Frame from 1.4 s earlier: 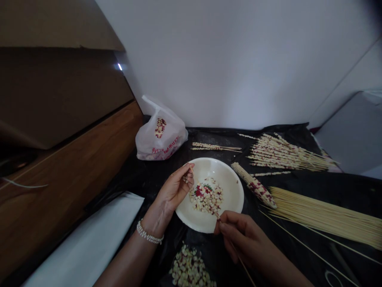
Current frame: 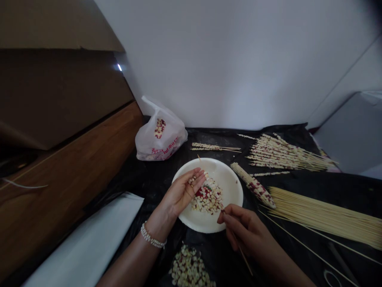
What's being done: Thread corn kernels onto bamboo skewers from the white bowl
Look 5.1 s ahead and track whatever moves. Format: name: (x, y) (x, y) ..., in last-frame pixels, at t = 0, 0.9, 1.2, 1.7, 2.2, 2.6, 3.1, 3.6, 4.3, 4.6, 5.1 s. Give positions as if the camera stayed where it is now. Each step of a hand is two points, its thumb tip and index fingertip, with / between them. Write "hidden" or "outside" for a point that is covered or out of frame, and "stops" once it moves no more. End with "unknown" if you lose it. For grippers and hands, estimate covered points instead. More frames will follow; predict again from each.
bamboo skewer with corn kernels: (222, 208) (219, 212) (216, 215) (216, 215) (215, 215) (215, 215) (215, 215) (214, 215) (218, 210) stops
left hand: (196, 176)/(199, 169) (189, 169)/(189, 163) (185, 166)/(185, 161) (184, 166)/(185, 158) (184, 165)/(185, 159) (186, 165)/(186, 160) (184, 166)/(186, 161) (186, 166)/(188, 163) (200, 174)/(201, 171) (199, 183)/(202, 170) (192, 171)/(195, 171)
right hand: (220, 213)/(218, 225) (216, 218)/(219, 235) (214, 223)/(216, 238) (213, 223)/(214, 239) (214, 224)/(213, 239) (214, 222)/(215, 238) (213, 221)/(215, 238) (212, 222)/(215, 240) (216, 215)/(215, 230) stops

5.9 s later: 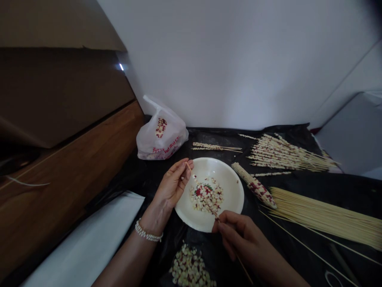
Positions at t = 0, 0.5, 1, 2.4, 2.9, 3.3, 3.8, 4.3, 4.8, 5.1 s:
bamboo skewer with corn kernels: (216, 214) (215, 215) (215, 215) (215, 216) (214, 216) (214, 215) (218, 211) stops
left hand: (187, 165)/(186, 160) (188, 166)/(187, 160) (187, 166)/(187, 160) (184, 165)/(186, 161) (185, 165)/(185, 158) (186, 165)/(186, 159) (197, 170)/(198, 165) (201, 188)/(203, 171) (198, 181)/(199, 169) (198, 177)/(199, 168)
right hand: (214, 221)/(215, 238) (213, 221)/(213, 238) (213, 221)/(213, 237) (213, 222)/(213, 238) (213, 222)/(212, 238) (213, 221)/(213, 237) (216, 216)/(217, 231) stops

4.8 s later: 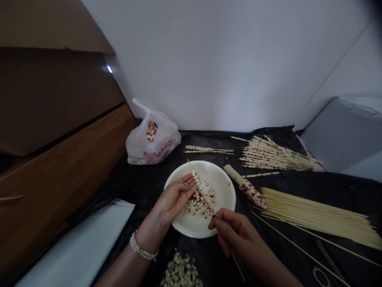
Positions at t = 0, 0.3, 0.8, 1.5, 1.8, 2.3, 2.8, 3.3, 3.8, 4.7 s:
bamboo skewer with corn kernels: (213, 213) (212, 214) (208, 218) stops
left hand: (191, 186)/(191, 173) (190, 181)/(192, 172) (180, 172)/(181, 166) (178, 170)/(178, 166) (179, 171)/(179, 166) (179, 170)/(179, 167) (177, 169)/(178, 163) (177, 169)/(179, 166) (179, 171)/(182, 168) (186, 176)/(189, 173)
right hand: (211, 219)/(209, 233) (211, 219)/(210, 235) (205, 226)/(208, 245) (204, 228)/(205, 246) (203, 226)/(205, 245) (204, 226)/(205, 244) (204, 225)/(206, 245) (203, 229)/(205, 247) (203, 228)/(208, 246) (203, 226)/(211, 245)

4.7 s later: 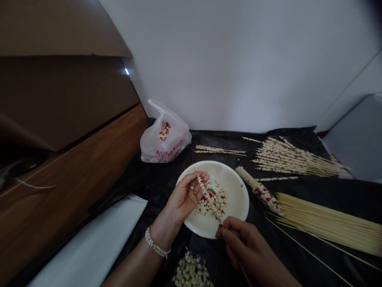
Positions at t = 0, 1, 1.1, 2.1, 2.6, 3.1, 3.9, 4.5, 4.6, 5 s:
left hand: (198, 176)/(200, 173) (200, 178)/(202, 172) (199, 175)/(201, 173) (191, 168)/(189, 165) (191, 167)/(189, 165) (192, 168)/(191, 166) (186, 165)/(190, 163) (188, 167)/(191, 168) stops

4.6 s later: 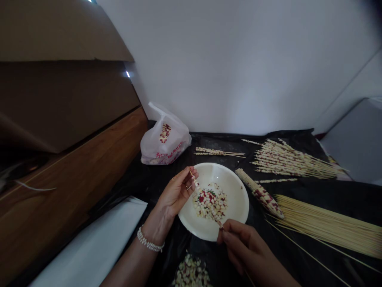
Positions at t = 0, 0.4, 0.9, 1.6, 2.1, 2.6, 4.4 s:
bamboo skewer with corn kernels: (219, 222) (220, 224) (220, 223) (223, 217) (224, 212) (254, 180) hidden
left hand: (189, 170)/(192, 170) (190, 170)/(193, 170) (191, 171)/(195, 171) (202, 177)/(205, 175) (209, 181)/(210, 177) (238, 226)/(236, 212) (240, 245)/(233, 219)
right hand: (218, 229)/(217, 247) (218, 230)/(218, 248) (218, 229)/(220, 247) (223, 223)/(221, 239) (226, 220)/(225, 235) (256, 194)/(251, 196) unknown

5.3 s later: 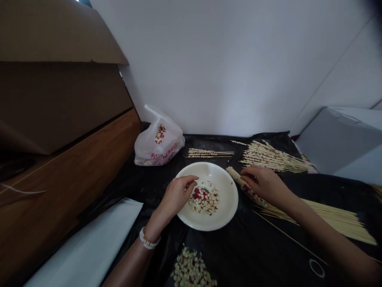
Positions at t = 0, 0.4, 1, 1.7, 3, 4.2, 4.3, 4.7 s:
partly shelled white and purple corn cob: (247, 188) (246, 186) (217, 183) (216, 189) (209, 197) stops
left hand: (196, 183)/(200, 180) (198, 185)/(202, 182) (208, 189)/(203, 165) (195, 177)/(202, 181) (193, 171)/(200, 171) stops
right hand: (242, 177)/(241, 178) (245, 190)/(245, 182) (227, 187)/(225, 168) (218, 167)/(208, 174) (205, 184)/(203, 195) (207, 183)/(200, 193) (206, 185)/(200, 194) (205, 190)/(199, 194)

